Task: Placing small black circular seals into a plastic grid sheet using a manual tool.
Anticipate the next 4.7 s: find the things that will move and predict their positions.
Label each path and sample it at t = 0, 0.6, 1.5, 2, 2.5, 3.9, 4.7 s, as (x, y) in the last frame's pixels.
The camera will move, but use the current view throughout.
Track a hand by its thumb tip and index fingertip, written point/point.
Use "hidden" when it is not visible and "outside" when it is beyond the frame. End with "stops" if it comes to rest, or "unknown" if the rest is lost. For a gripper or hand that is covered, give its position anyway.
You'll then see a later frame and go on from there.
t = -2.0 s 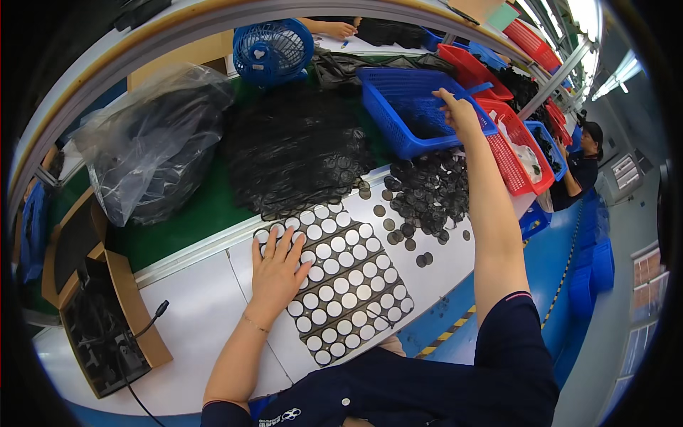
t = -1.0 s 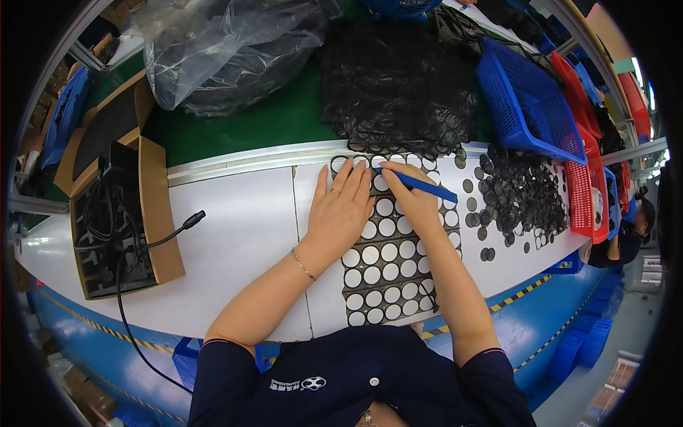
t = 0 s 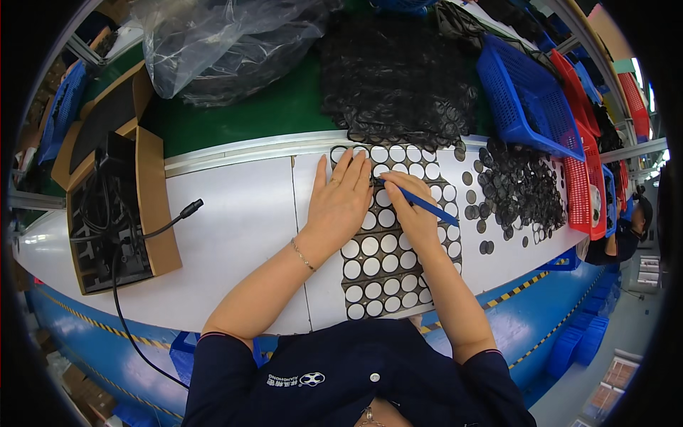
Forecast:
blue tweezers: (420, 203) (444, 209) (404, 238) (425, 248) (420, 253) (407, 287) (424, 296)
left hand: (368, 191)/(367, 162) (369, 190)/(368, 163) (367, 191)/(366, 163) (352, 218)/(359, 188) (360, 262)/(371, 232) (354, 272)/(372, 255) (361, 285)/(375, 274)
right hand: (387, 187)/(384, 177) (415, 190)/(412, 179) (395, 202)/(396, 185) (392, 231)/(388, 222) (388, 235)/(386, 223) (401, 248)/(401, 233) (393, 278)/(390, 267)

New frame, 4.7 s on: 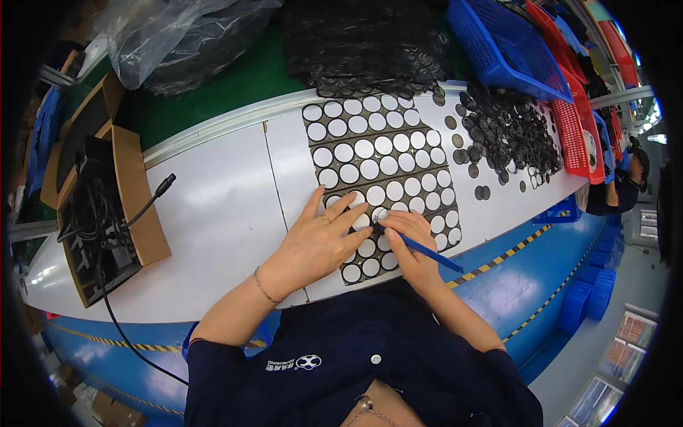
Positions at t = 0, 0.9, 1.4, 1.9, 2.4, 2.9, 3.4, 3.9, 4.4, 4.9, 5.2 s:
blue tweezers: (423, 250) (426, 276) (427, 275) (429, 275) (424, 280) (443, 279) (428, 290) (463, 264) (416, 291) (401, 306) (440, 261)
left hand: (354, 246)/(367, 232) (356, 275)/(373, 253) (356, 278)/(374, 253) (356, 277)/(374, 252) (357, 276)/(373, 254) (357, 275)/(374, 259) (356, 278)/(374, 266) (359, 280)/(374, 267) (341, 289)/(361, 275) stops
right hand: (386, 234)/(382, 223) (392, 257)/(388, 246) (392, 258)/(389, 247) (397, 257)/(393, 246) (389, 261)/(386, 248) (415, 254)/(411, 240) (393, 273)/(390, 263) (436, 237)/(437, 221) (378, 278)/(373, 267) (371, 283)/(367, 270) (408, 241)/(407, 225)

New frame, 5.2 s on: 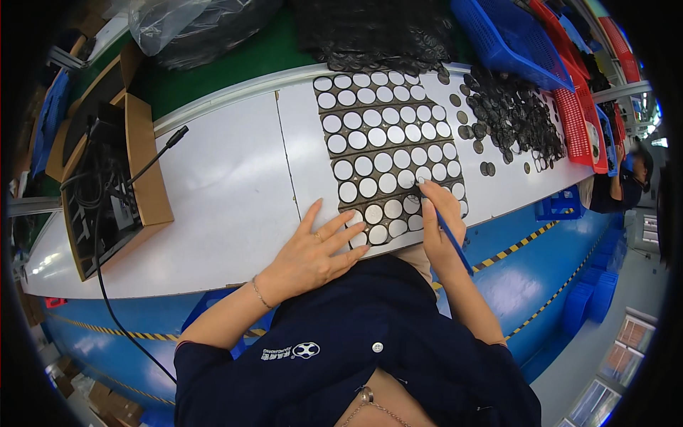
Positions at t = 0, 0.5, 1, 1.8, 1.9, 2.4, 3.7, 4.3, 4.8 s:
blue tweezers: (447, 232) (421, 244) (421, 245) (430, 218) (420, 221) (415, 220) (413, 193) (395, 218) (449, 151)
left hand: (348, 263)/(366, 250) (353, 262)/(363, 238) (352, 262)/(362, 241) (354, 255)/(366, 236) (356, 242)/(364, 218) (354, 237)/(361, 211) (351, 214)/(355, 189) (349, 216)/(354, 189) (347, 210)/(353, 185)
right hand: (415, 210)/(414, 195) (381, 231)/(377, 220) (380, 232)/(376, 220) (397, 196)/(392, 183) (384, 202)/(378, 191) (376, 207)/(372, 196) (374, 184)/(368, 175) (366, 190)/(364, 173) (416, 130)/(410, 122)

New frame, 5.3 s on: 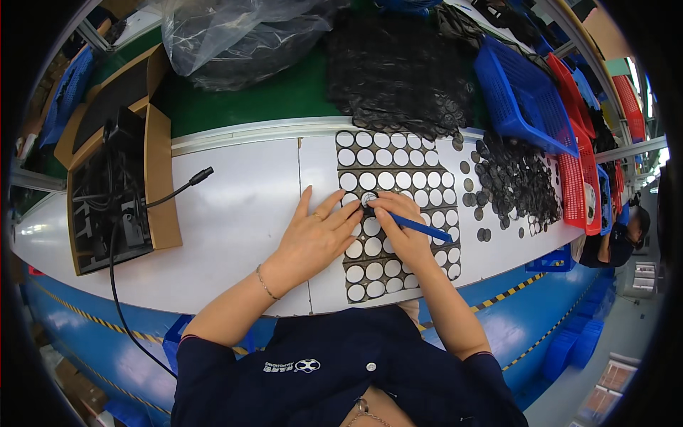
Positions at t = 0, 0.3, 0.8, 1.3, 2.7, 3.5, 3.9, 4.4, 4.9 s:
blue tweezers: (411, 224) (414, 224) (411, 229) (391, 236) (557, 124) (408, 177) (409, 202) (416, 200) (406, 203)
left hand: (349, 238)/(357, 214) (351, 238)/(358, 215) (351, 238)/(357, 215) (350, 239)/(358, 215) (339, 192)/(344, 179) (347, 198)/(351, 170) (347, 200)/(351, 172) unknown
right hand: (377, 212)/(371, 203) (377, 213)/(372, 204) (375, 216)/(371, 205) (381, 203)/(382, 187) (543, 92)/(529, 98) (376, 171)/(373, 162) (374, 194)/(372, 187) (383, 185)/(381, 170) (373, 192)/(371, 183)

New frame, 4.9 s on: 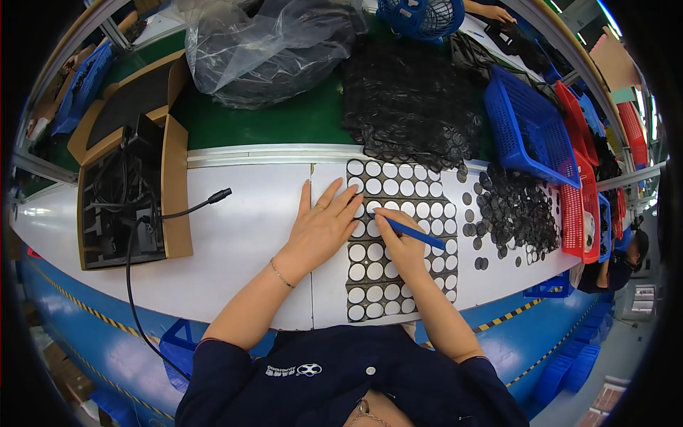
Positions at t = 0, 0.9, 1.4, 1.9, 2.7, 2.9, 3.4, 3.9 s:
blue tweezers: (409, 232) (409, 211) (435, 186) (409, 190) (398, 184) (395, 184) (381, 196) (398, 204)
right hand: (378, 219)/(377, 211) (377, 197)/(374, 189) (409, 168)/(410, 157) (377, 178)/(374, 171) (367, 175)/(363, 168) (360, 177)/(358, 170) (371, 166)/(370, 151) (364, 196)/(360, 187)

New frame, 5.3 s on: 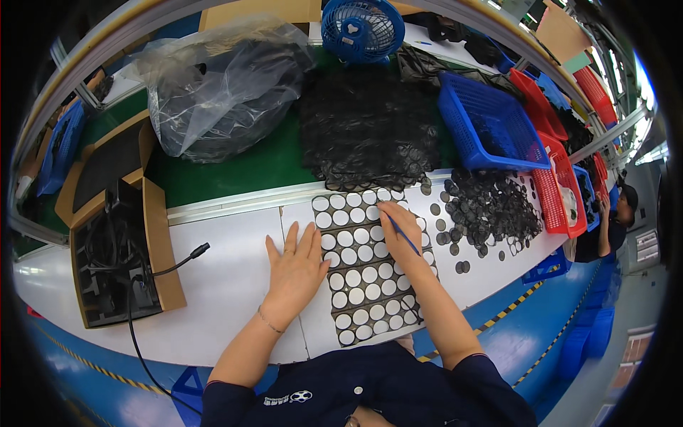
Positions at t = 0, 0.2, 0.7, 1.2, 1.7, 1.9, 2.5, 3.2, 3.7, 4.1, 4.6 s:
blue tweezers: (401, 232) (424, 215) (526, 129) (534, 134) (526, 138) (527, 138) (489, 147) (435, 215) (370, 254) (367, 259) (403, 246)
right hand: (383, 215)/(382, 207) (396, 203)/(391, 198) (501, 120)/(496, 120) (509, 123)/(502, 126) (509, 121)/(502, 122) (509, 122)/(503, 121) (488, 137)/(489, 135) (405, 200)/(396, 195) (337, 251)/(335, 243) (335, 254)/(333, 247) (366, 233)/(364, 222)

